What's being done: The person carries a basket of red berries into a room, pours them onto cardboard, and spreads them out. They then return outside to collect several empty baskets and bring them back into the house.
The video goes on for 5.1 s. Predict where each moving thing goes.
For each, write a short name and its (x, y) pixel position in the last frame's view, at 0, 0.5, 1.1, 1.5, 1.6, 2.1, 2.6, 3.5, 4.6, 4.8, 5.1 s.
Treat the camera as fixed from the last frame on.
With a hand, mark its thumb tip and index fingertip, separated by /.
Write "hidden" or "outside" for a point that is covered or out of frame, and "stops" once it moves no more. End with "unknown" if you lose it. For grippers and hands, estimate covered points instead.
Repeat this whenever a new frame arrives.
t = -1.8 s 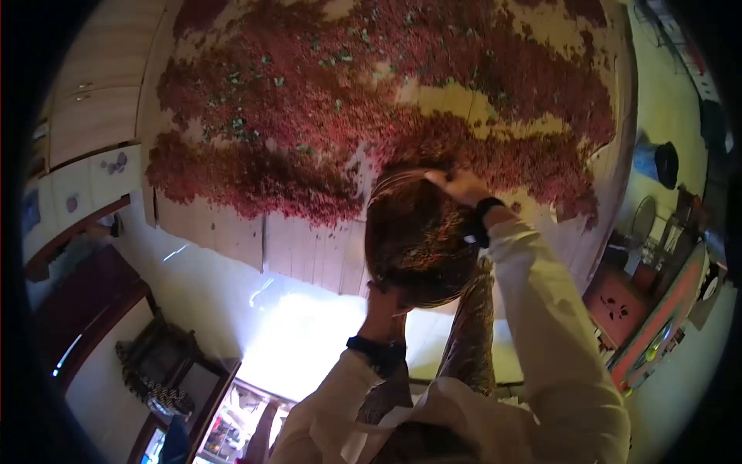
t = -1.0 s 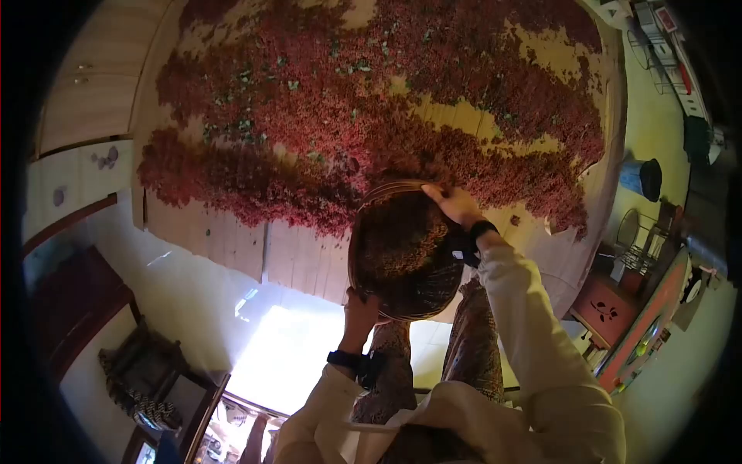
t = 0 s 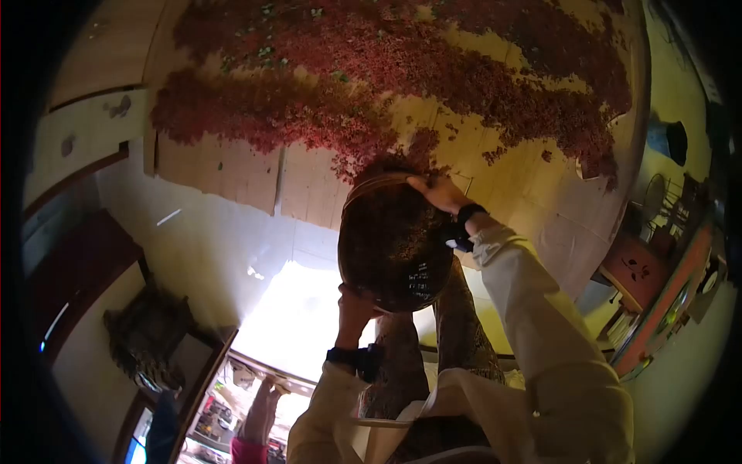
brown oval wicker basket with wide handle: (397, 244) (387, 243) (418, 260) (463, 274) (477, 277) (527, 279) (518, 280) (387, 237) (458, 266) (481, 273) (522, 277)
left hand: (367, 290)/(352, 289) (355, 288)/(342, 286) (399, 306)/(391, 305) (439, 316)/(423, 312) (452, 320)/(434, 314) (501, 309)/(483, 308) (492, 314)/(473, 312) (352, 282)/(345, 288) (423, 303)/(411, 306) (452, 309)/(437, 312) (496, 308)/(483, 306)
right hand: (411, 178)/(421, 178) (407, 184)/(420, 183) (457, 204)/(459, 196) (487, 218)/(495, 200) (496, 223)/(503, 216) (550, 234)/(548, 239) (542, 234)/(539, 241) (400, 171)/(417, 177) (479, 206)/(486, 221) (504, 218)/(506, 228) (542, 225)/(540, 231)

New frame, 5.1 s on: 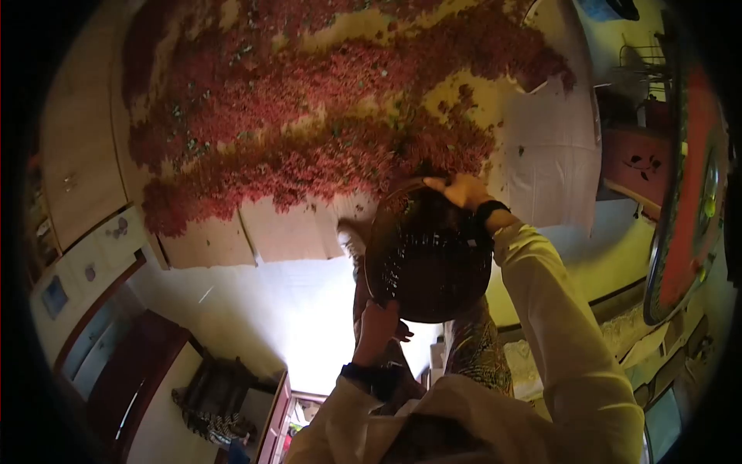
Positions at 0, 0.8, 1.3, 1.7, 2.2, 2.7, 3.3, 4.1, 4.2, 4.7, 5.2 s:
brown oval wicker basket with wide handle: (428, 252) (534, 233) (552, 235) (554, 244) (542, 228) (521, 257) (496, 262) (461, 339) (468, 383) hidden hidden
left hand: (392, 301)/(386, 300) (506, 282)/(491, 294) (531, 276)/(526, 293) (523, 295)/(516, 301) (473, 296)/(465, 298) (206, 301)/(236, 246) (360, 240)/(381, 215) (296, 361)/(315, 313) (281, 392)/(316, 340) (195, 444)/(194, 412) unknown
right hand: (427, 179)/(452, 182) (534, 168)/(541, 175) (553, 162)/(560, 167) (556, 174)/(560, 176) (595, 185)/(589, 178) (652, 154)/(639, 197) (596, 163)/(567, 193) (624, 200)/(579, 205) (665, 232)/(621, 237) unknown

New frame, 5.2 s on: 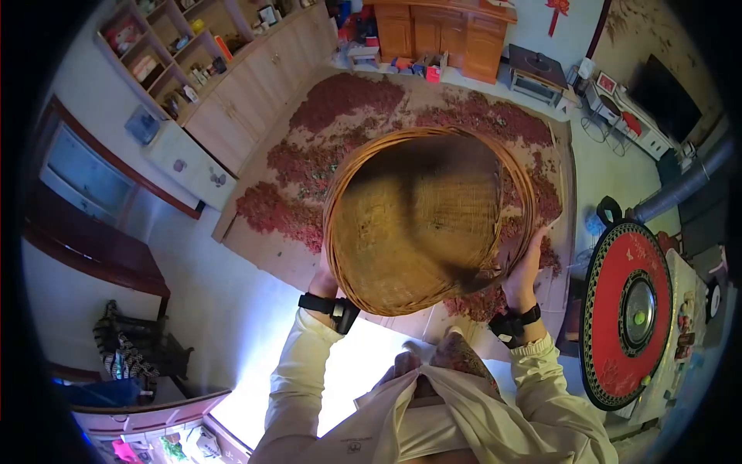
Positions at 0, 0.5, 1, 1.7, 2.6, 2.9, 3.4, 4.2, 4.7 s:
brown oval wicker basket with wide handle: (420, 223) (454, 200) (568, 207) (327, 278) (220, 417) (203, 445) outside (190, 453) (201, 450)
left hand: (338, 218)/(359, 211) (363, 178)/(378, 181) (552, 130)/(499, 117) (249, 350)/(238, 345) outside outside outside outside outside
right hand: (547, 228)/(522, 249) (567, 219)/(547, 246) (571, 216)/(554, 236) (444, 212)/(420, 223) (201, 403)/(210, 402) (186, 436)/(193, 438) (166, 463)/(172, 463) (175, 450)/(182, 446) (186, 445)/(192, 439)

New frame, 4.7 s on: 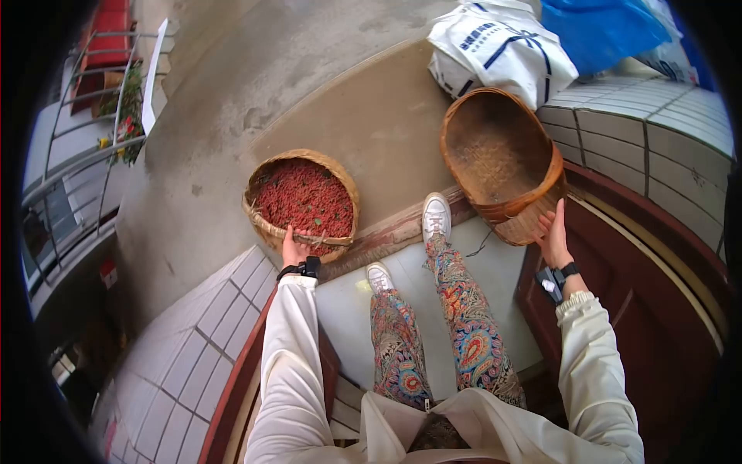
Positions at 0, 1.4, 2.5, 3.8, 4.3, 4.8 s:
brown oval wicker basket with wide handle: (502, 160) (645, 263) hidden hidden hidden hidden
pale round wicker basket with thin handle: (303, 204) (560, 286) (618, 385) (628, 340) (633, 336) (631, 335)
left hand: (288, 223)/(296, 228) (583, 290)/(576, 292) (639, 379)/(641, 378) (648, 353)/(650, 350) (651, 349)/(653, 345) (649, 347)/(650, 343)
right hand: (562, 203)/(546, 212) (594, 326)/(597, 317) (630, 411)/(626, 411) (623, 366)/(618, 363) (629, 362)/(625, 360) (628, 358)/(623, 357)

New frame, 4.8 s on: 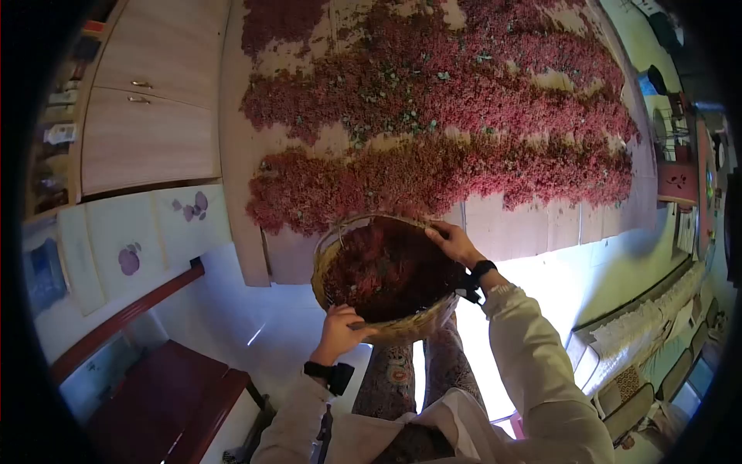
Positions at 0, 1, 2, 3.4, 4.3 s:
pale round wicker basket with thin handle: (387, 276) (474, 260) (596, 226) (627, 214) (655, 201)
left hand: (376, 334)/(362, 325) (470, 313)/(456, 306) (601, 263)/(595, 257) (633, 245)/(630, 239) (662, 219)/(660, 215)
right hand: (430, 233)/(433, 223) (508, 216)/(503, 210) (609, 199)/(601, 196) (629, 191)/(622, 189) (656, 182)/(650, 180)

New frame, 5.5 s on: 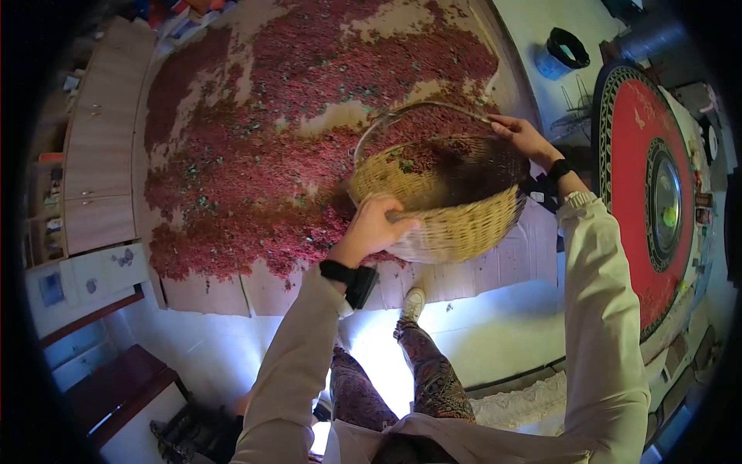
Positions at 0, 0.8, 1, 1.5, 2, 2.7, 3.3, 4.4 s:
pale round wicker basket with thin handle: (441, 195) (189, 278) (164, 297) (95, 291) hidden hidden hidden hidden
left hand: (411, 226)/(395, 214) (167, 308)/(160, 296) (131, 300)/(127, 289) unknown
right hand: (491, 126)/(486, 117) (213, 221)/(220, 205) (196, 259)/(205, 251) (156, 324)/(149, 323) (106, 367)/(88, 342) unknown

